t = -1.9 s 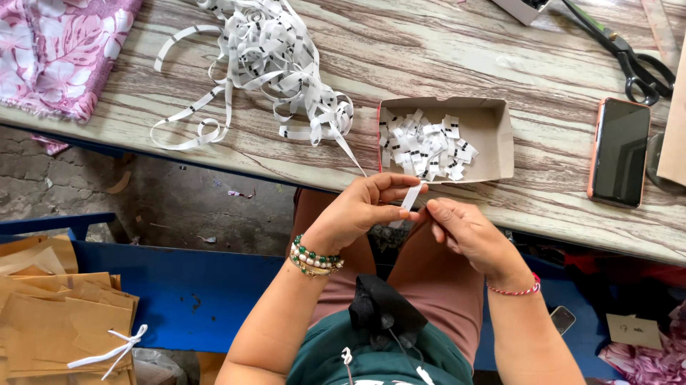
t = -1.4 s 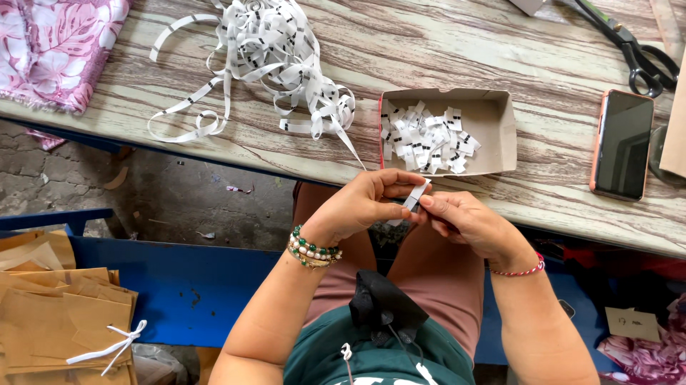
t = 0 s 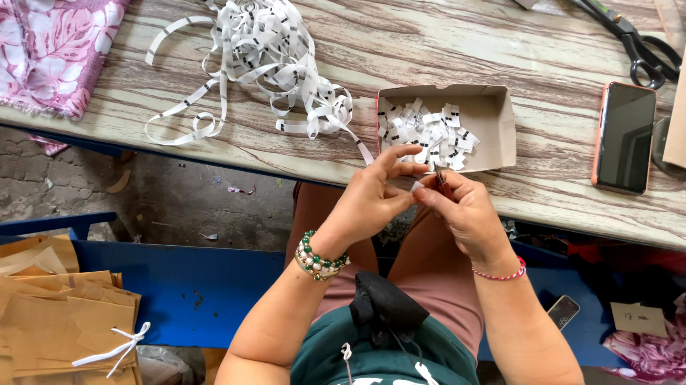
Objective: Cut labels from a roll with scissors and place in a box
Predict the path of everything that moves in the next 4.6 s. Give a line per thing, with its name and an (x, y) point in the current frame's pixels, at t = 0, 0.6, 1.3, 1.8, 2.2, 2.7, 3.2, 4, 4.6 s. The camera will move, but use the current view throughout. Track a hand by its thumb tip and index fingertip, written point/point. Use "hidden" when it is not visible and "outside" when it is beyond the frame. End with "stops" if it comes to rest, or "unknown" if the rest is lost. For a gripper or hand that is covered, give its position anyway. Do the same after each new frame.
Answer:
tangled white label ribbon: (271, 59) (268, 64) (271, 63) (269, 57) (267, 53) (261, 47) (264, 47) (257, 39) (235, 20)
small red thread snips: (442, 183) (435, 203) (427, 209) (429, 182) (453, 188) (469, 190) (453, 167) (574, 173) (519, 162)
left hand: (406, 200)/(419, 150) (403, 203)/(417, 172) (401, 208)/(420, 176) (398, 196)/(415, 158) (406, 181)/(414, 132) (398, 186)/(401, 121) (416, 193)/(424, 134) (307, 84)/(316, 78) (348, 91)/(364, 44)
right hand: (413, 187)/(414, 182) (449, 177)/(431, 192) (411, 188)/(411, 219) (434, 176)/(423, 194) (427, 188)/(437, 173) (441, 188)/(446, 178) (427, 174)/(431, 174) (537, 193)/(540, 199) (494, 175)/(490, 174)

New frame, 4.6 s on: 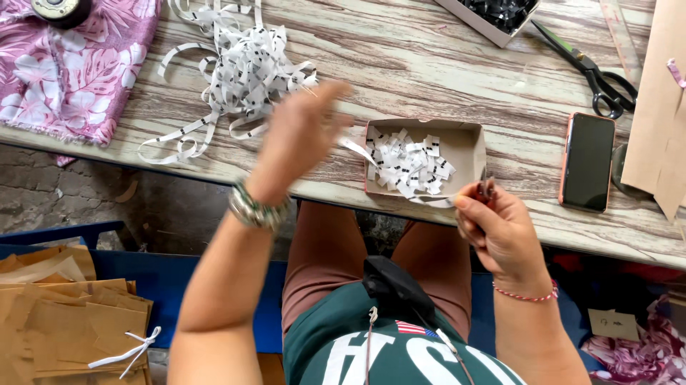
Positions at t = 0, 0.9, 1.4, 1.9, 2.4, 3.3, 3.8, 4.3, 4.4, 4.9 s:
tangled white label ribbon: (249, 73) (258, 85) (257, 88) stops
small red thread snips: (485, 189) (425, 224) (417, 222) (423, 230) (423, 235) (436, 194) (430, 208) (419, 231) stops
left hand: (342, 128)/(355, 92) (400, 228)/(408, 198) (396, 229)/(410, 199) (399, 236)/(417, 206) (402, 238)/(421, 208) (403, 216)/(417, 176) (396, 223)/(408, 195) (398, 229)/(412, 200) stops
right hand: (465, 199)/(461, 198) (426, 214)/(422, 239) (414, 216)/(422, 246) (413, 220)/(418, 245) (412, 224)/(413, 246) (415, 199)/(417, 197) (433, 199)/(421, 219) (412, 217)/(415, 240) stops

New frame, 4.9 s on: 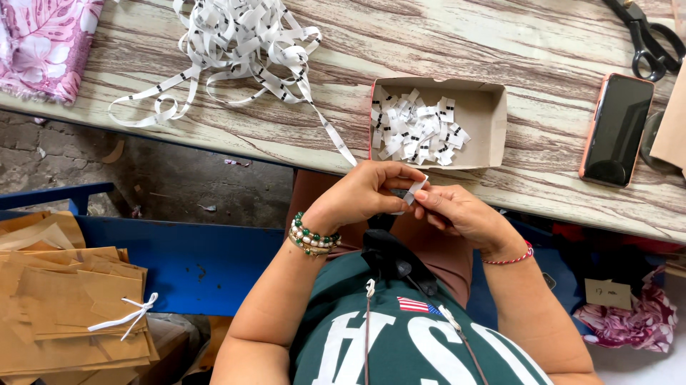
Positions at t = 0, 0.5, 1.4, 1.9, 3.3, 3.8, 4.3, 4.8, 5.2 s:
small red thread snips: (430, 207) (433, 209) (443, 179) (449, 162) (437, 211) (437, 204) (447, 172) (453, 158) (449, 203)
left hand: (407, 207)/(426, 177) (407, 206)/(427, 174) (407, 180)/(422, 127) (409, 195)/(421, 175) (405, 202)/(426, 173) (411, 193)/(429, 157) (405, 175)/(423, 121) (407, 189)/(423, 176) (407, 197)/(421, 166)
right hand: (417, 191)/(418, 217) (421, 190)/(422, 217) (438, 176)/(428, 180) (435, 164)/(433, 174) (422, 189)/(420, 216) (429, 180)/(424, 208) (440, 174)/(429, 177) (429, 164)/(431, 163) (446, 176)/(429, 195)

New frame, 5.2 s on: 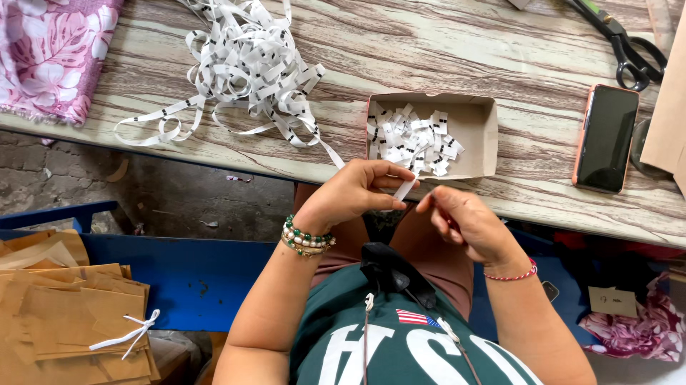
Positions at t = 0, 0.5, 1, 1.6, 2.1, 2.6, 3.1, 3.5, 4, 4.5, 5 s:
tangled white label ribbon: (253, 66) (254, 68) (254, 67) (253, 67) (253, 69) (253, 67) (255, 67) (255, 66) (255, 78) stops
small red thread snips: (444, 213) (431, 214) (429, 212) (431, 213) (431, 214) (436, 207) (442, 195) (438, 167) (429, 204) (424, 215) (426, 212)
left hand: (402, 207)/(415, 178) (402, 209)/(419, 179) (405, 207)/(424, 180) (405, 208)/(424, 175) (402, 212)/(422, 179) (407, 186)/(416, 150) (397, 180)/(409, 131) (400, 198)/(412, 173) (393, 204)/(412, 177) (395, 208)/(415, 180) (401, 198)/(416, 164)
right hand: (439, 186)/(424, 206) (416, 191)/(413, 217) (416, 190)/(413, 216) (418, 192)/(415, 216) (415, 191)/(415, 219) (426, 184)/(422, 211) (442, 179)/(429, 199) (417, 177)/(418, 180) (429, 192)/(417, 211) (410, 196)/(407, 221) (416, 193)/(413, 219)

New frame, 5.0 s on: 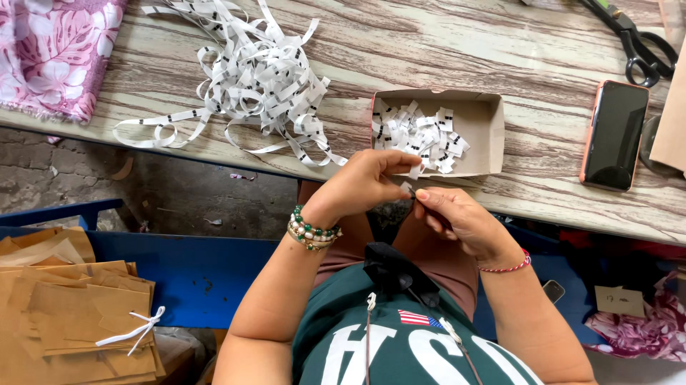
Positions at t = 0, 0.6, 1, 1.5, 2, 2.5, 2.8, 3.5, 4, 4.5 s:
tangled white label ribbon: (264, 78) (264, 77) (265, 79) (251, 72) (326, 51) (221, 24) (230, 23) (236, 31) (236, 33) (232, 23)
small red thread snips: (431, 210) (439, 175) (463, 171) (557, 214) (505, 198) (465, 186) (454, 178) (435, 230) (430, 233) (439, 211)
left hand: (406, 195)/(422, 161) (407, 191)/(431, 142) (352, 160)/(373, 140) (280, 79)/(291, 73) (241, 7)/(246, 0) (416, 203)/(433, 172) (415, 219)/(430, 192) (406, 232)/(422, 197) (405, 235)/(425, 200) (408, 199)/(420, 158)
right hand: (421, 190)/(418, 216) (421, 183)/(421, 180) (443, 181)/(441, 179) (524, 239)/(523, 243) (587, 299)/(603, 332) (441, 203)/(441, 202) (430, 190)/(430, 191) (422, 207)/(425, 242) (415, 216)/(414, 239) (435, 193)/(427, 217)

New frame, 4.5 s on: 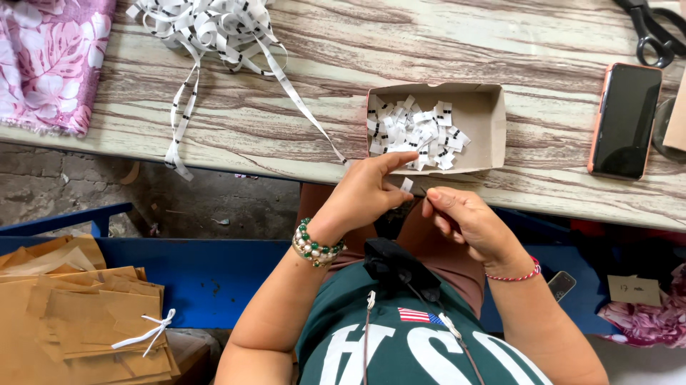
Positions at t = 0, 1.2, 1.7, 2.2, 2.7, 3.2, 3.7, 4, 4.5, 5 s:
tangled white label ribbon: (212, 26) (219, 43) (219, 43) (214, 34) (216, 44) (220, 51) (224, 53) (220, 50) (219, 43) (227, 50)
small red thread snips: (437, 207) (427, 218) (427, 220) (443, 202) (448, 168) (428, 206) (428, 217) (432, 215) (444, 177) (451, 164)
left hand: (404, 197)/(415, 154) (401, 220)/(419, 185) (401, 222)/(424, 187) (400, 183)/(412, 134) (404, 202)/(417, 176) (397, 211)/(413, 181) (399, 215)/(416, 183) (400, 209)/(419, 174) (403, 183)/(416, 131) (401, 199)/(417, 178)
right hand: (433, 189)/(425, 214) (420, 201)/(421, 234) (416, 203)/(414, 229) (439, 184)/(428, 204) (426, 178)/(427, 179) (428, 199)/(417, 222) (412, 196)/(411, 224) (420, 191)/(417, 217) (436, 180)/(427, 187) (429, 172)/(431, 173)

